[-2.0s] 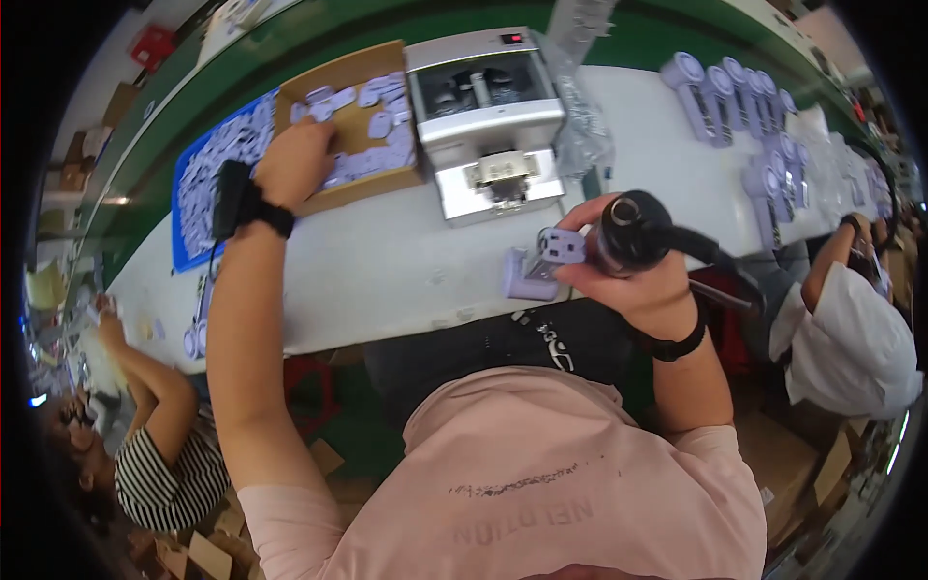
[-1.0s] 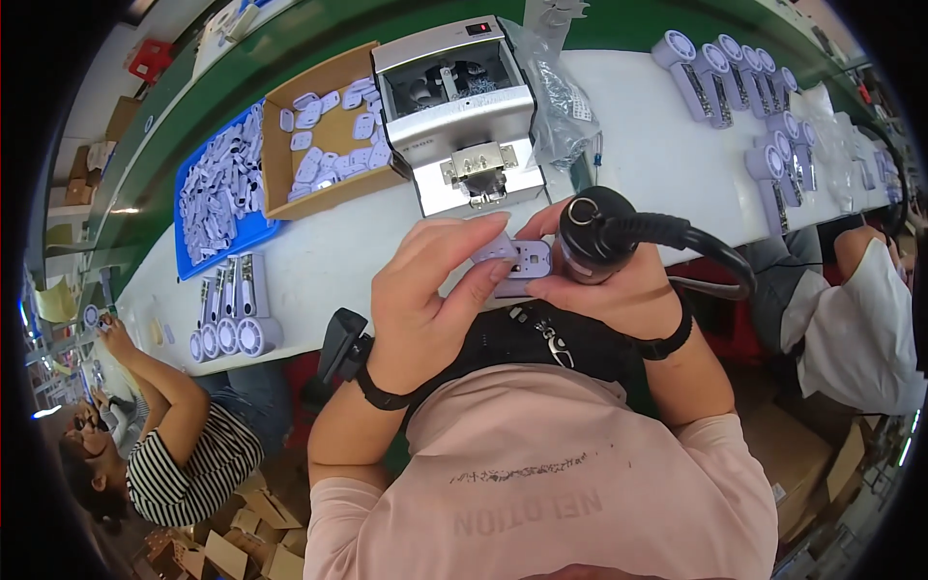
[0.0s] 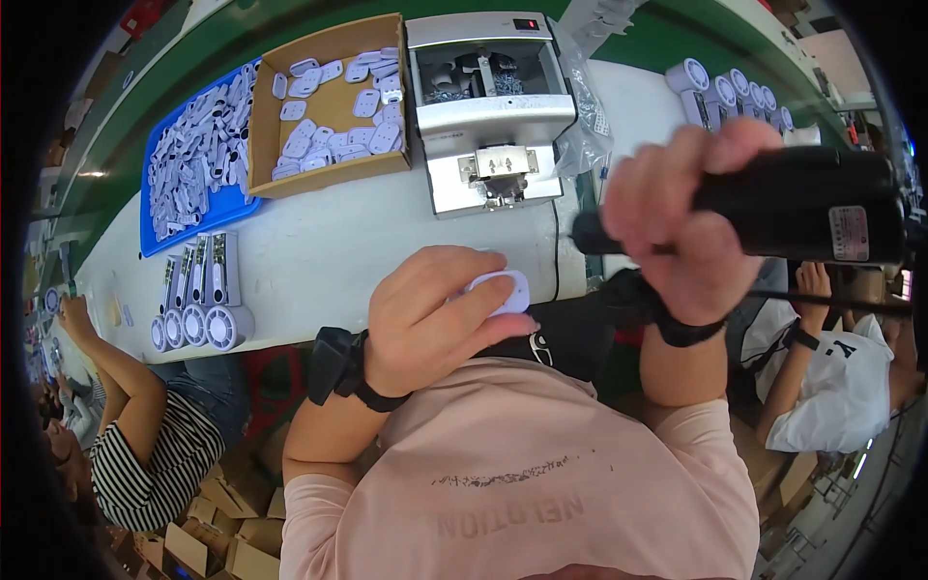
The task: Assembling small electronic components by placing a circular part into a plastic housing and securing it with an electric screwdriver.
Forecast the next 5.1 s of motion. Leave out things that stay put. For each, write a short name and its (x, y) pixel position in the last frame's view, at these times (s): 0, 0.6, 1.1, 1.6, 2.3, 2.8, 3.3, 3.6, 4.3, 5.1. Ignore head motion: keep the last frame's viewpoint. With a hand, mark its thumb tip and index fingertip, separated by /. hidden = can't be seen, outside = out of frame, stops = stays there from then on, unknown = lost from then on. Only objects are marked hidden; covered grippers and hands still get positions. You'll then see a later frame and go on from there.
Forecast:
black electric screwdriver: (754, 207) (697, 177) (655, 297) (713, 191) (718, 328) (692, 326) (785, 251) (743, 232) (785, 272) (578, 228)
lavender handheld fan body: (496, 297) (481, 289) (490, 295) (478, 292) (488, 289) (499, 282) (383, 249) (243, 273) (250, 290) (250, 290)
lavender handheld fan body: (765, 218) (765, 218) (765, 218) (765, 218) (765, 218) (765, 218) (765, 218) (765, 218) (693, 255) (522, 267)
small lavender end cap: (503, 291) (503, 279) (508, 284) (500, 286) (511, 275) (521, 273) (405, 229) hidden hidden hidden
small lavender end cap: hidden hidden hidden hidden hidden hidden hidden hidden (295, 137) (497, 257)
left hand: (520, 334)/(509, 279) (506, 298)/(502, 250) (517, 301)/(514, 256) (516, 316)/(495, 260) (523, 304)/(510, 251) (534, 301)/(518, 248) (394, 268)/(386, 204) (252, 259)/(231, 214) (308, 146)/(300, 124) (479, 278)/(486, 244)
right hand: (686, 229)/(707, 131) (583, 176)/(618, 82) (654, 371)/(695, 90) (651, 182)/(688, 66) (759, 418)/(819, 224) (634, 351)/(691, 139) (754, 238)/(767, 213) (714, 245)/(733, 234) (733, 261)/(765, 231) (523, 291)/(524, 228)

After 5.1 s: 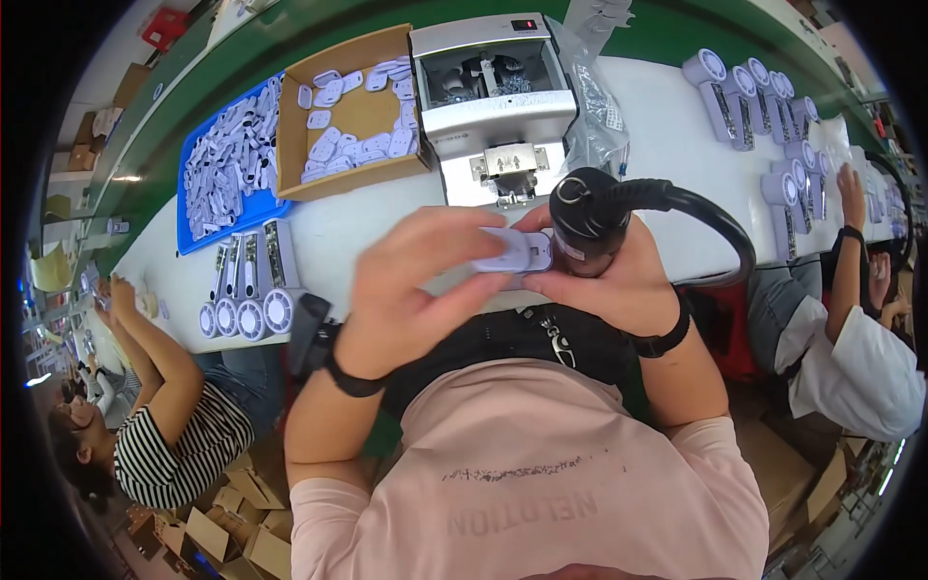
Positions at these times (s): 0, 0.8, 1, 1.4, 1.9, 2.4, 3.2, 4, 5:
black electric screwdriver: (587, 222) (630, 114) (607, 101) (682, 235) (487, 221) (560, 246) (628, 120) (604, 262) (793, 223)
lavender handheld fan body: (528, 261) (467, 283) (464, 279) (475, 288) (474, 280) (496, 285) (482, 289) (500, 277) (290, 265)
small lavender end cap: (503, 251) (483, 266) (486, 267) (511, 271) (511, 265) (522, 277) (514, 274) (519, 262) hidden
left hand: (488, 272)/(491, 238) (487, 299)/(478, 272) (495, 295)/(483, 270) (519, 292)/(505, 245) (524, 286)/(509, 236) (534, 294)/(522, 254) (521, 293)/(500, 256) (528, 293)/(524, 264) (285, 220)/(263, 211)
right hand: (533, 286)/(534, 223) (507, 150)/(534, 78) (498, 145)/(518, 79) (689, 215)/outside (465, 227)/outside (488, 267)/(555, 55) (540, 147)/(556, 57) (520, 297)/(533, 121) (778, 242)/(795, 240)

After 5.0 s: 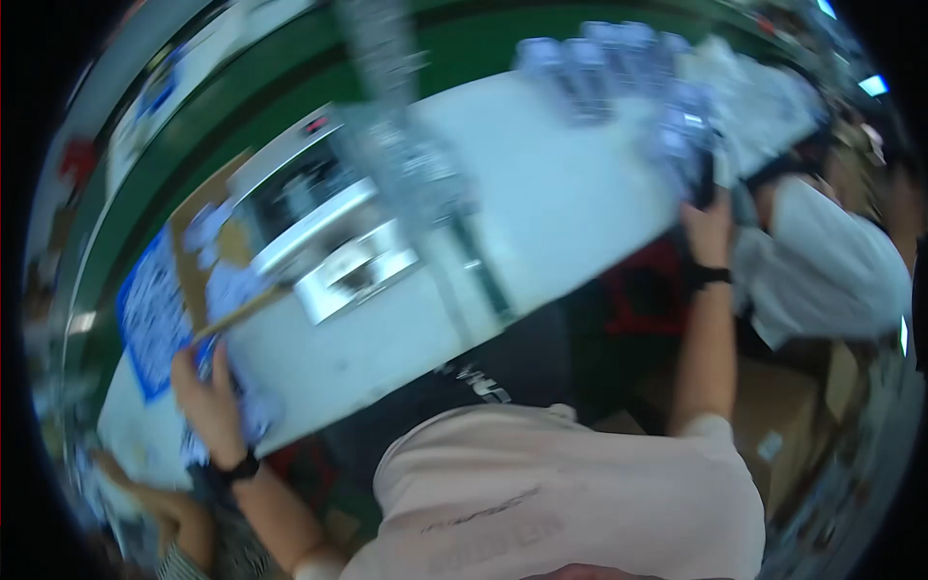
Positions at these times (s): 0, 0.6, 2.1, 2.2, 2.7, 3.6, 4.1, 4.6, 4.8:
black electric screwdriver: (703, 174) (744, 195) (496, 224) (479, 211) (376, 234) (276, 480) (310, 330) (377, 237) (306, 461)
lavender handheld fan body: (674, 157) (680, 191) (378, 365) (381, 374) (372, 378) (381, 380) (347, 384) stops
small lavender end cap: hidden hidden (382, 355) (391, 364) (392, 358) (404, 360) (370, 360) stops
left hand: (218, 348)/(198, 345) (265, 196)/(257, 188) (403, 370)/(386, 343) (405, 377)/(386, 353) (409, 365)/(376, 336) (425, 369)/(391, 342) (401, 377)/(347, 347) (398, 368)/(347, 340) (400, 367)/(352, 340)
right hand: (692, 200)/(711, 190) (712, 208)/(736, 185) (436, 329)/(417, 246) (390, 282)/(382, 176) (332, 276)/(325, 203) (306, 504)/(210, 371) (303, 315)/(228, 213) (331, 274)/(313, 196) (297, 453)/(172, 299)

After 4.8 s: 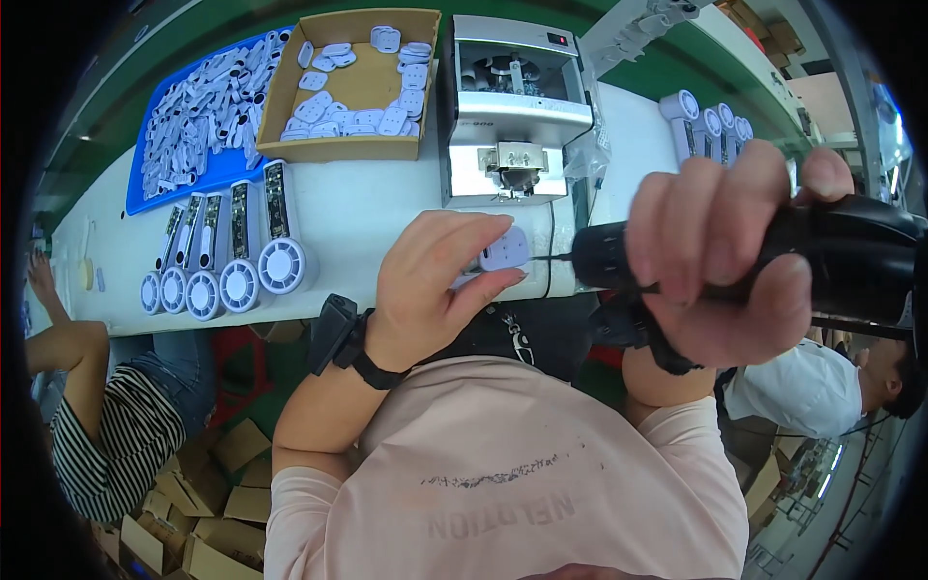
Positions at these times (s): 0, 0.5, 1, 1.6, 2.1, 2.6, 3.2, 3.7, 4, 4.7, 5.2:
black electric screwdriver: (768, 258) (719, 214) (794, 231) (730, 259) (721, 275) (559, 223) (556, 235) (743, 200) (634, 108) (585, 115) (765, 233)
lavender handheld fan body: (478, 265) (494, 258) (436, 263) (332, 243) stops
lavender handheld fan body: (711, 212) (711, 212) (711, 212) (711, 212) (635, 260) (516, 261) (505, 275) (501, 288) (486, 265) (492, 271) (495, 267)
small lavender end cap: (505, 249) (509, 247) (447, 233) hidden hidden hidden hidden hidden hidden hidden hidden
small lavender end cap: hidden hidden hidden hidden hidden (522, 239) (519, 263) (520, 281) (507, 261) (515, 257) (517, 254)
left hand: (517, 277)/(510, 225) (515, 279)/(515, 246) (451, 258)/(468, 219) (361, 142)/(331, 121) (393, 103)/(391, 96) (510, 241)/(544, 194) (517, 296)/(536, 256) (513, 306)/(533, 277) (513, 286)/(519, 253) (521, 279)/(521, 248) (525, 271)/(527, 232)
right hand: (764, 250)/(802, 123) (622, 290)/(689, 110) (734, 215)/(751, 165) (708, 260)/(722, 257) (663, 279)/(693, 239) (522, 283)/(533, 208) (518, 302)/(530, 228) (645, 195)/(684, 137) (525, 131)/(559, 85) (517, 138)/(546, 94) (717, 238)/(769, 104)

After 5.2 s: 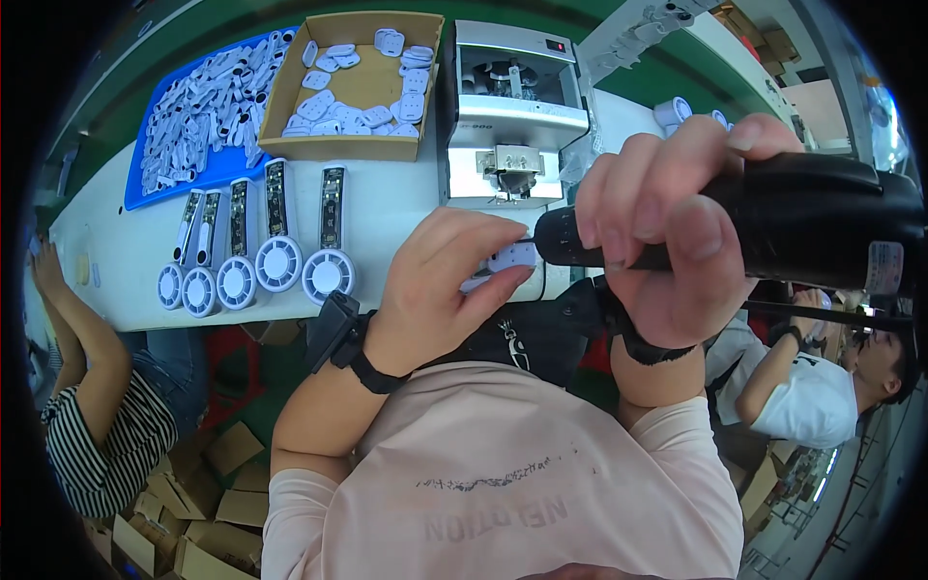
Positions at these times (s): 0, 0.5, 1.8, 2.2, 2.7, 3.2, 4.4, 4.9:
black electric screwdriver: (747, 225) (738, 252) (643, 173) (638, 140) (765, 290) (729, 319) (724, 189) (601, 104)
lavender handheld fan body: (490, 270) (502, 287) (497, 287) (497, 289) (496, 286) (503, 278) (477, 281) (481, 285)
small lavender end cap: (512, 257) (520, 277) (515, 279) (517, 279) (516, 275) (521, 271) (503, 270) (505, 276)
left hand: (520, 273)/(522, 234) (529, 296)/(524, 259) (522, 303)/(515, 261) (525, 305)/(517, 263) (524, 303)/(521, 260) (527, 299)/(530, 268) (513, 294)/(502, 250) (518, 299)/(508, 255)
right hand: (702, 230)/(749, 104) (680, 303)/(739, 175) (527, 164)/(565, 122) (534, 149)/(573, 102) (780, 315)/(831, 218) (665, 346)/(738, 217) (599, 163)/(651, 121) (510, 134)/(542, 92)

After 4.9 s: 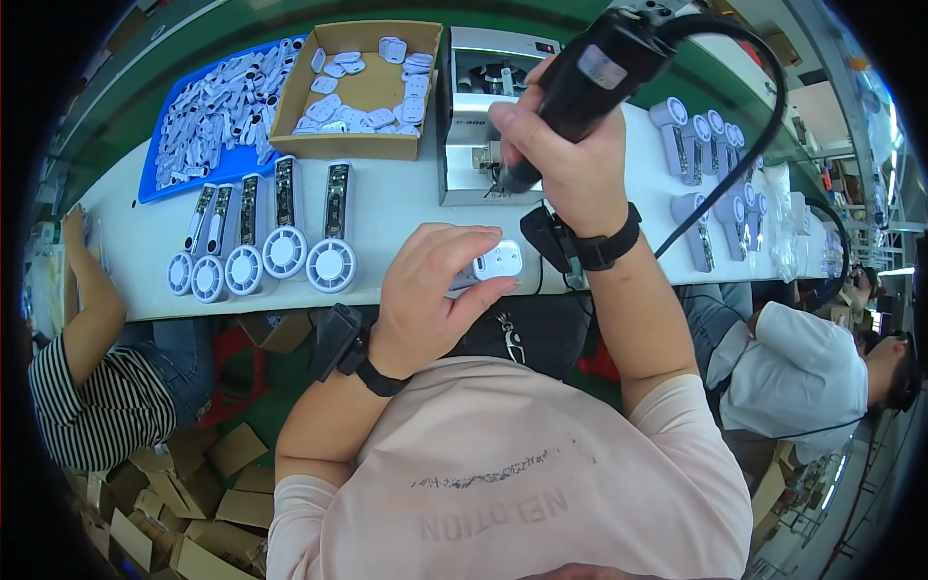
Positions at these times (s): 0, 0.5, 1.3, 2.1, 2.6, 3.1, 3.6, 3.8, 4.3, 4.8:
black electric screwdriver: (583, 94) (734, 225) (773, 210) (712, 271) (717, 255) (734, 283) (668, 267) (607, 238) (582, 237) (570, 234)
lavender handheld fan body: (476, 271) (483, 266) (490, 256) (373, 263) (151, 266) (169, 254) hidden hidden hidden hidden
lavender handheld fan body: (693, 226) (693, 226) (693, 226) (693, 226) (693, 226) (693, 226) (565, 262) (518, 253) (503, 257) (504, 261)
small lavender end cap: (497, 260) (507, 252) (509, 242) hidden hidden hidden hidden hidden hidden hidden
oblong lavender handle cover: hidden hidden hidden hidden hidden hidden hidden hidden (208, 129) (485, 250)
left hand: (511, 285)/(499, 237) (515, 275)/(509, 231) (490, 265)/(495, 218) (380, 231)/(366, 151) (162, 239)/(149, 198) (192, 200)/(179, 178) (214, 140)/(215, 122) (216, 151)/(218, 136) (211, 141)/(211, 126) (472, 256)/(495, 224)
right hand: (499, 125)/(528, 86) (689, 221)/(724, 128) (743, 204)/(733, 149) (716, 255)/(715, 244) (698, 261)/(709, 256) (710, 270)/(729, 266) (607, 281)/(635, 234) (546, 269)/(564, 224) (523, 278)/(538, 227) (518, 283)/(530, 215)

